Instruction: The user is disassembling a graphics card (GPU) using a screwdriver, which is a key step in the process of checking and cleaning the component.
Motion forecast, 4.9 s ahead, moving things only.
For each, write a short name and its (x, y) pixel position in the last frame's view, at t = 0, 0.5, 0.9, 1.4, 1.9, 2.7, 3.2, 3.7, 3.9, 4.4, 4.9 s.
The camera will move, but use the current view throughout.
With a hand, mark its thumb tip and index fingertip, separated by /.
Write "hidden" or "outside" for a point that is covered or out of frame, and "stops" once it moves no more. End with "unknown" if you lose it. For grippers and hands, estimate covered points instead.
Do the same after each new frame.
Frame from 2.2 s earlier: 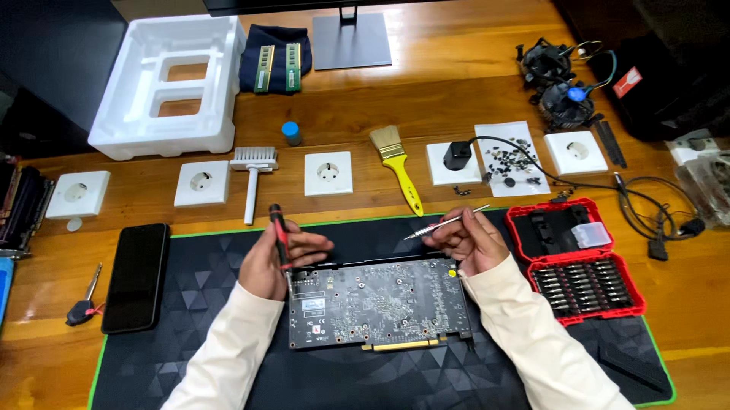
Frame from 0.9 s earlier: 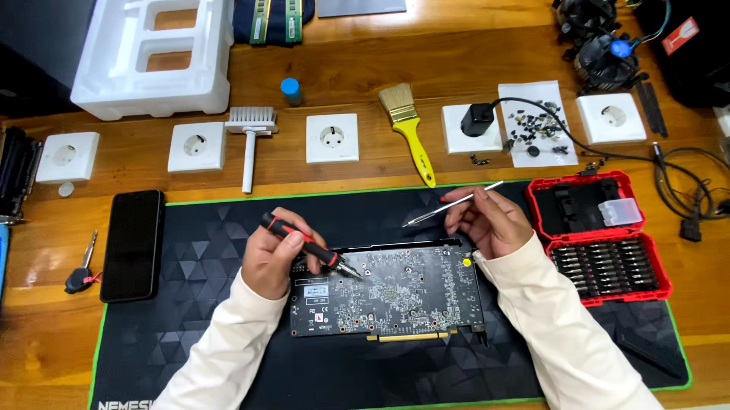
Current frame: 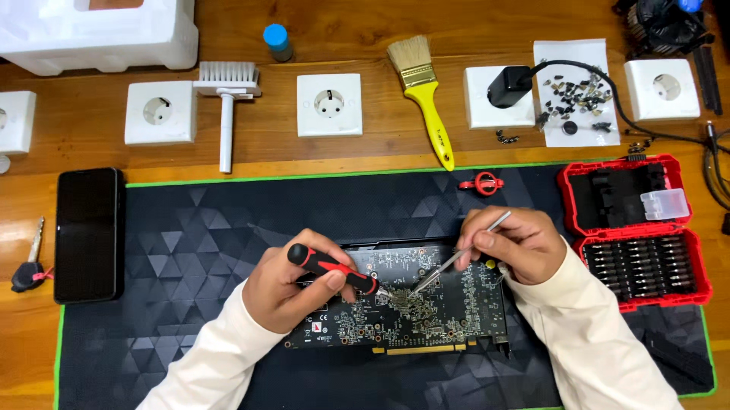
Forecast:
red and black screwdriver: (335, 270) (336, 266) (341, 269) (338, 274) (327, 292) (341, 302) stops
thin silver metal tool: (461, 252) (455, 256) (456, 259) (464, 254) (470, 251) (460, 279) (459, 279) (460, 280) (459, 280) (461, 279) (465, 279)
left hand: (340, 274)/(345, 264) (341, 267)/(347, 259) (346, 267)/(354, 258) (347, 277)/(349, 265) (337, 300)/(354, 287) (369, 310)/(364, 299) (367, 308)/(361, 299) stops
right hand: (478, 236)/(464, 245) (466, 246)/(453, 255) (469, 248)/(456, 256) (481, 235)/(463, 245) (478, 252)/(462, 250) (463, 281)/(451, 281) (461, 281)/(448, 284) stops

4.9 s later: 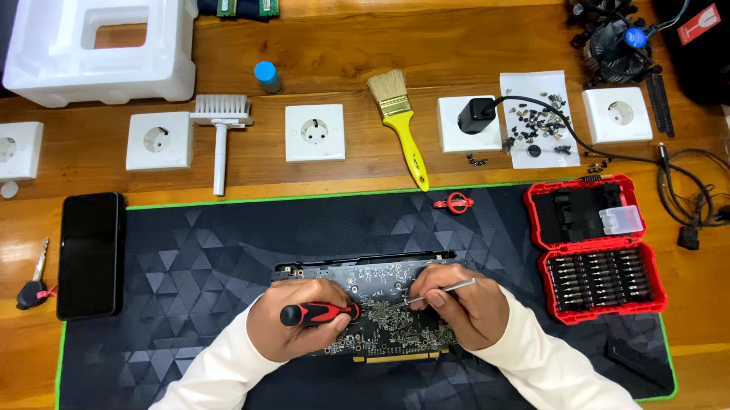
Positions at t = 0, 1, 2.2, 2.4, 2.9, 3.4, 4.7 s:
red and black screwdriver: (319, 312) (319, 311) (326, 334) (349, 391) outside (369, 404) (382, 398)
thin silver metal tool: (435, 293) (433, 293) (435, 270) (425, 276) (416, 268) stops
left hand: (346, 316)/(338, 313) (345, 316)/(338, 312) (358, 336)/(349, 327) (369, 367)/(372, 352) (379, 379)/(387, 368) (380, 368)/(384, 361) (386, 365)/(394, 352)
right hand: (434, 294)/(419, 299) (433, 296)/(419, 298) (440, 268)/(421, 271) (411, 283)/(412, 275) (398, 291)/(392, 290) (395, 299)/(401, 292) (394, 298)/(402, 294)

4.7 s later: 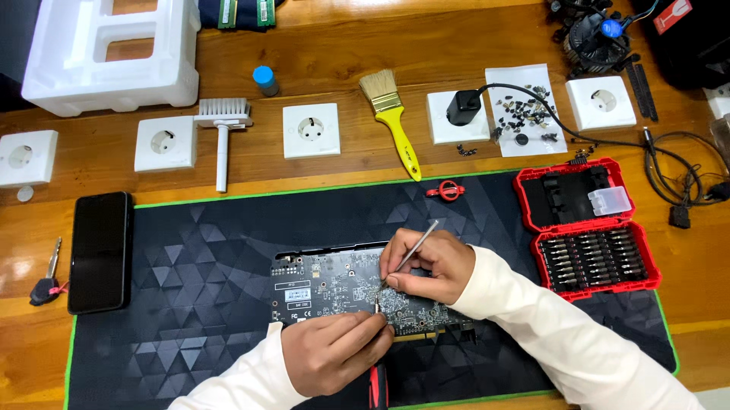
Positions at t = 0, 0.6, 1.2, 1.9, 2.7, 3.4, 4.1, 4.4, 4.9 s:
red and black screwdriver: (378, 375) (378, 377) (353, 375) (308, 311) (316, 305) (319, 310) (320, 315) (320, 314) (311, 309)
thin silver metal tool: (409, 254) (410, 258) (414, 256) (424, 265) (423, 267) (423, 268) (421, 266) (421, 266) (437, 254)
left hand: (381, 343)/(389, 331) (382, 347)/(389, 335) (370, 344)/(367, 344) (359, 311)/(360, 304) (363, 303)/(362, 295) (363, 306)/(364, 298) (364, 308)/(365, 302) (363, 309)/(365, 303) (360, 307)/(360, 299)

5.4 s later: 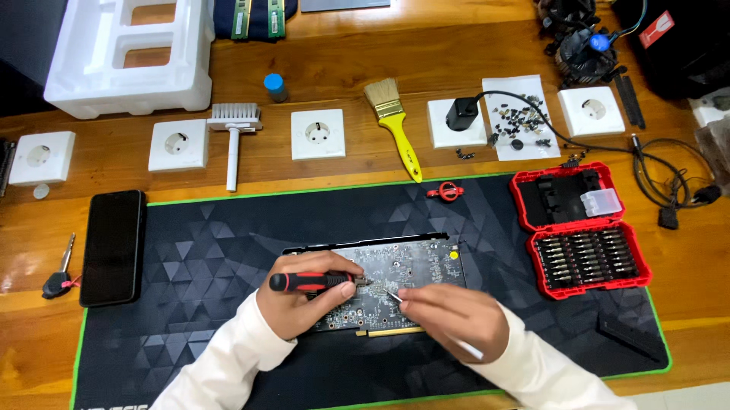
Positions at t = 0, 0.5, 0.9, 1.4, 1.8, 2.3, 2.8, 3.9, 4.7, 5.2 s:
graphics card: (374, 285) (374, 285) (374, 285) (374, 285) (374, 285) (374, 285) (374, 285) (373, 286) (357, 298) (363, 312)
red and black screwdriver: (316, 280) (323, 282) (322, 280) (323, 279) (324, 278) (321, 278) (323, 282) (292, 316) (259, 389) (269, 318)
thin silver metal tool: (433, 323) (421, 337) (420, 337) (421, 335) (422, 336) (425, 339) (425, 337) (451, 275) (427, 217) (457, 240)
left hand: (356, 286)/(361, 276) (360, 289)/(366, 275) (359, 288)/(365, 275) (360, 288)/(366, 275) (360, 287)/(366, 276) (358, 285)/(364, 275) (358, 289)/(363, 278) (339, 313)/(347, 289) (307, 367)/(314, 338) (324, 310)/(330, 290)
right hand: (417, 322)/(404, 308) (399, 329)/(392, 313) (401, 330)/(393, 314) (403, 326)/(393, 313) (405, 326)/(393, 313) (405, 330)/(394, 316) (409, 332)/(395, 315) (438, 293)/(418, 262) (424, 243)/(413, 211) (436, 243)/(416, 220)

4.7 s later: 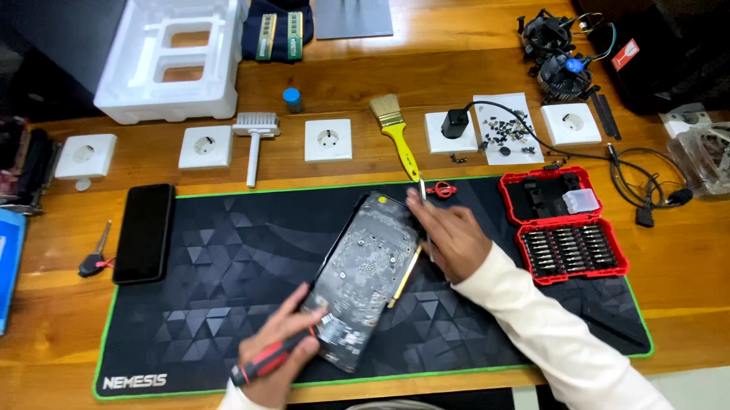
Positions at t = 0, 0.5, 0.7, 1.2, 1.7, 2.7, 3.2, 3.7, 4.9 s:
red and black screwdriver: (274, 355) (287, 290) (320, 216) (311, 210) (303, 255) (313, 275) stops
thin silver metal tool: (425, 211) (450, 223) (429, 240) (389, 300) (433, 227) (424, 232) (417, 245) stops
left hand: (317, 338)/(324, 314) (334, 284)/(340, 267) (351, 229)/(361, 220) (335, 214)/(346, 210) (340, 263)/(342, 244) (346, 276)/(354, 263) (345, 275)/(352, 265) (345, 276)/(354, 268) (345, 280)/(353, 276)
right hand: (423, 235)/(413, 203) (432, 226)/(415, 206) (415, 273)/(409, 224) (379, 382)/(374, 287) (416, 230)/(401, 217) (433, 224)/(403, 232) (400, 255)/(399, 251) stops

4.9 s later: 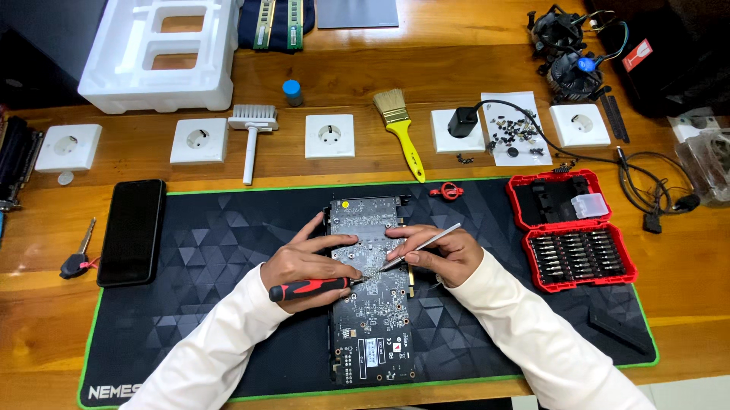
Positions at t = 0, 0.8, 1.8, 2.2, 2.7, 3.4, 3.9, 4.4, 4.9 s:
thin silver metal tool: (421, 246) (421, 246) (421, 248) (424, 244) (422, 247) (423, 244) (422, 245) (423, 242) (436, 237)
right hand: (403, 258)/(401, 257) (404, 257)/(400, 258) (405, 258)/(401, 259) (406, 254)/(402, 255) (405, 256)/(402, 257) (406, 255)/(403, 256) (406, 253)/(403, 256) (406, 252)/(402, 253) (419, 246)/(415, 246)

